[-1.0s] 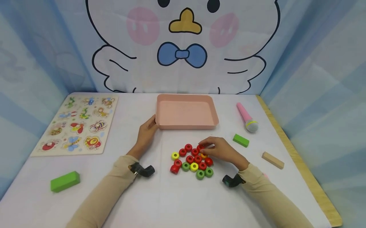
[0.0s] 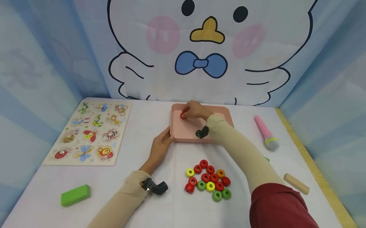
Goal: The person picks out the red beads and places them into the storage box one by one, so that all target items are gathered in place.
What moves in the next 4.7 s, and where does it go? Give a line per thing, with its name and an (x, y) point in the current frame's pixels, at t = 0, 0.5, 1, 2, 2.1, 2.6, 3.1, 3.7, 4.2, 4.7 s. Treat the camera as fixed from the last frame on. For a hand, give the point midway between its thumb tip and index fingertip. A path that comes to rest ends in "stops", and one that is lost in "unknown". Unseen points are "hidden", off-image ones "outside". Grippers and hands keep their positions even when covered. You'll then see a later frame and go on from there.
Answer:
red bead: (226, 181) (226, 181) (226, 181) (225, 158) (220, 144) (194, 116) stops
right hand: (184, 115) (194, 115) (227, 171) (226, 155) (221, 142) (197, 115) (196, 113) (214, 126) (208, 159) (205, 158)

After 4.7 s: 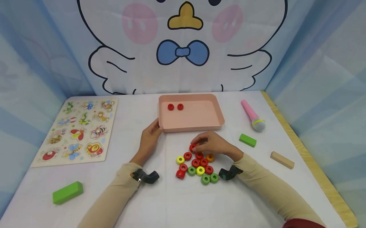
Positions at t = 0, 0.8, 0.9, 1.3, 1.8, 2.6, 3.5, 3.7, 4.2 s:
red bead: (193, 148) (191, 103) stops
red bead: (199, 155) (199, 155) (199, 155) (199, 155) (199, 155) (199, 155) (197, 153) (195, 144) (180, 116)
right hand: (193, 146) (192, 102) (191, 103) (191, 103) (199, 102) (198, 154) (197, 152) (195, 143) (180, 115)

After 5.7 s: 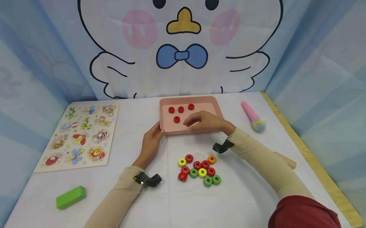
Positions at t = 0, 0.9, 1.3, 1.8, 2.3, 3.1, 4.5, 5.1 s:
red bead: (189, 158) (189, 158) (188, 133) (190, 110) stops
red bead: (182, 177) (182, 177) (182, 177) (182, 177) (182, 177) (182, 177) (183, 174) (201, 103)
right hand: (187, 128) (188, 158) (189, 133) (190, 110) (191, 112) (195, 113) (182, 175) (200, 104)

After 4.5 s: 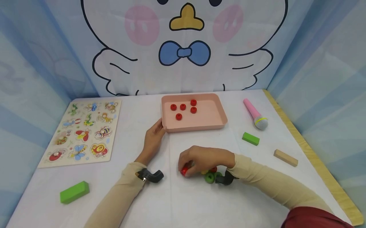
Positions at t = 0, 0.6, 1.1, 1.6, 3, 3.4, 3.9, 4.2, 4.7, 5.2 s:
red bead: (185, 171) (203, 101) (201, 106) stops
red bead: (199, 163) (199, 163) (199, 163) (199, 163) (198, 162) (198, 154) (192, 119) (188, 119) stops
right hand: (184, 172) (202, 102) (202, 103) (205, 104) (196, 163) (196, 154) (191, 118) (188, 118) (191, 116) (206, 138)

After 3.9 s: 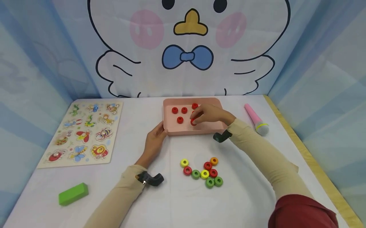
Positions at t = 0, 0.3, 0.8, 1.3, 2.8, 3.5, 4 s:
red bead: (208, 166) (208, 166) (208, 166) (208, 166) (208, 132) (204, 118) (204, 118)
right hand: (193, 122) (189, 121) (193, 119) (208, 142) (208, 133) (204, 117) (206, 116)

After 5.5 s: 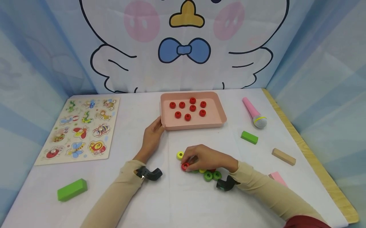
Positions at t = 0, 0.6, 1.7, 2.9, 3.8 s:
red bead: (185, 167) (204, 119) (208, 111) stops
red bead: (212, 168) (212, 168) (212, 168) (210, 168) (207, 137)
right hand: (185, 167) (204, 119) (211, 109) (209, 169) (209, 140)

